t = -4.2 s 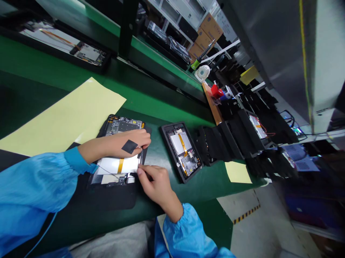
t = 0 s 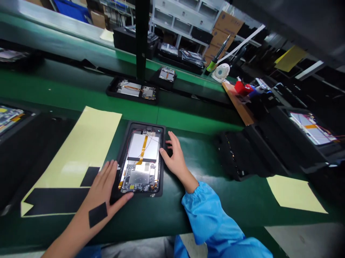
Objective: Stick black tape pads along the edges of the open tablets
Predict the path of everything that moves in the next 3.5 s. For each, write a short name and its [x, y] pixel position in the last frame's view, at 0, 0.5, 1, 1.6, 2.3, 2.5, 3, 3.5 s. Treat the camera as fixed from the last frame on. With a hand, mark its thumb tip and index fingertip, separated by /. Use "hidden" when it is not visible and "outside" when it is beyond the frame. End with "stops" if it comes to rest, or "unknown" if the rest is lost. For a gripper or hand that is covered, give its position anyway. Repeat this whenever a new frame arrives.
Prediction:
open tablet in black tray: [142, 160] [146, 166] [163, 167] [148, 170] [146, 169] [145, 171] [144, 168] [144, 168]
black tape pad: [97, 211] [80, 211] [112, 199] [97, 224] [129, 231] [130, 227] [110, 228] [119, 221]
black tape pad: [99, 219] [84, 218] [114, 207] [99, 233] [131, 239] [131, 236] [110, 240] [119, 233]
left hand: [128, 190]/[116, 162] [108, 184]/[105, 160] [131, 180]/[126, 155] [131, 193]/[132, 175] [139, 203]/[135, 208] [143, 202]/[134, 206] [136, 206]/[138, 206] [159, 207]/[156, 212]
right hand: [162, 149]/[166, 133] [183, 131]/[176, 133] [194, 155]/[190, 151] [171, 202]/[172, 184] [167, 210]/[163, 196] [165, 212]/[163, 196] [164, 214]/[159, 202] [159, 205]/[157, 197]

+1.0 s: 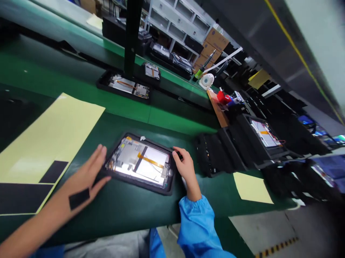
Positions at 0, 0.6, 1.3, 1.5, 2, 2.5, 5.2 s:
open tablet in black tray: [141, 163] [124, 165] [123, 164] [122, 167] [121, 162] stops
black tape pad: [79, 195] [55, 222] [95, 228] [97, 225] [71, 226] [83, 217] hidden
black tape pad: [80, 203] [56, 232] [96, 236] [97, 233] [69, 239] [81, 229] hidden
left hand: [104, 175]/[101, 149] [102, 188]/[106, 170] [111, 198]/[105, 205] [115, 197]/[104, 202] [106, 201]/[109, 201] [130, 201]/[127, 206] unknown
right hand: [173, 153]/[171, 150] [145, 197]/[149, 180] [140, 204]/[138, 191] [137, 206]/[137, 191] [136, 207]/[132, 197] [130, 198]/[131, 192] [124, 211]/[124, 218]

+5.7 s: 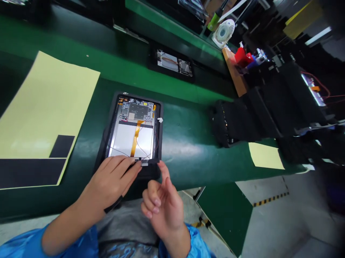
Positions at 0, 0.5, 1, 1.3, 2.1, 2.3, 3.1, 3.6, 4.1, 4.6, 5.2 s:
black tape pad: [153, 162] [147, 159] [148, 159] [149, 159] [149, 159] [149, 159] [148, 159] stops
black tape pad: [113, 205] [115, 196] [122, 189] [128, 186] [127, 185] [127, 185] [126, 186] [110, 197] [101, 187] [123, 152] [133, 157]
left hand: [136, 169]/[141, 165] [137, 162]/[143, 161] [143, 159]/[142, 163] [143, 157]/[141, 164] [140, 157]/[141, 162] [142, 156]/[140, 164] [142, 155]/[141, 162] [133, 165]/[145, 162] [134, 163]/[145, 162] [146, 146]/[150, 151] [149, 156]/[149, 165]
right hand: [166, 176]/[159, 164] [158, 169]/[148, 160] [161, 170]/[150, 160] [157, 174]/[150, 161] [146, 156]/[144, 159] [154, 153]/[151, 156] [154, 163]/[149, 162] [155, 162]/[150, 161] [160, 152]/[158, 146] [153, 135]/[155, 132] [154, 131]/[154, 131]

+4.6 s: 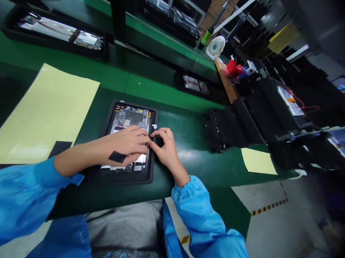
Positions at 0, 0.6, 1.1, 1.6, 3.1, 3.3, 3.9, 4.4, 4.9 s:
black tape pad: [118, 157] [127, 162] [124, 148] [130, 137] hidden [137, 125] [142, 126] [141, 123] hidden
left hand: [140, 151]/[144, 156] [143, 161]/[142, 169] [142, 149]/[139, 157] [138, 139]/[145, 140] [145, 129]/[151, 136] [143, 130]/[150, 132] [146, 138]/[150, 132] [153, 127]/[153, 129] [153, 131]/[148, 135]
right hand: [148, 141]/[150, 138] [148, 137]/[149, 137] [150, 132]/[149, 133] [132, 131]/[129, 130] [151, 134]/[152, 138] [140, 122]/[139, 123] [141, 119]/[143, 123] [143, 120]/[144, 122] [157, 125]/[158, 129]

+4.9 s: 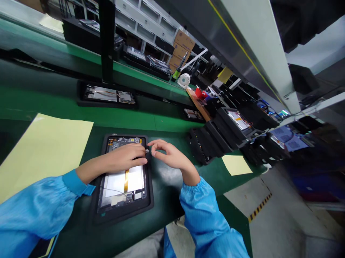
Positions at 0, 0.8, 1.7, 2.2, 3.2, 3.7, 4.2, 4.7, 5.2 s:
open tablet in black tray: [124, 176] [124, 176] [124, 176] [124, 176] [152, 80] stops
open tablet in black tray: [192, 113] [192, 113] [192, 113] [192, 113] [192, 113] [179, 99] [170, 90] [152, 98] [138, 165]
black tape pad: hidden hidden hidden hidden hidden hidden [121, 127] [107, 123] [122, 133]
left hand: [149, 159]/[143, 163] [147, 153]/[140, 161] [147, 152]/[140, 160] [144, 146]/[141, 154] unknown
right hand: [152, 153]/[153, 156] [151, 171]/[152, 174] [146, 162]/[144, 157] [143, 182]/[146, 171] [184, 96]/[185, 98] unknown

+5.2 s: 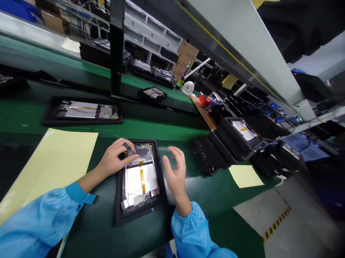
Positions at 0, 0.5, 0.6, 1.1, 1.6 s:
open tablet in black tray: [140, 179] [140, 180] [140, 180] [141, 174] [147, 181]
black tape pad: [127, 146] [143, 167] [150, 169] [181, 179] [163, 186]
left hand: [139, 155]/[134, 154] [148, 179]/[146, 175] [148, 176]/[145, 174] [124, 209]/[119, 209] [160, 205]/[157, 214]
right hand: [164, 157]/[166, 149] [140, 168]/[143, 171] [148, 165]/[149, 168] [173, 197]/[181, 182] [164, 202]/[163, 187]

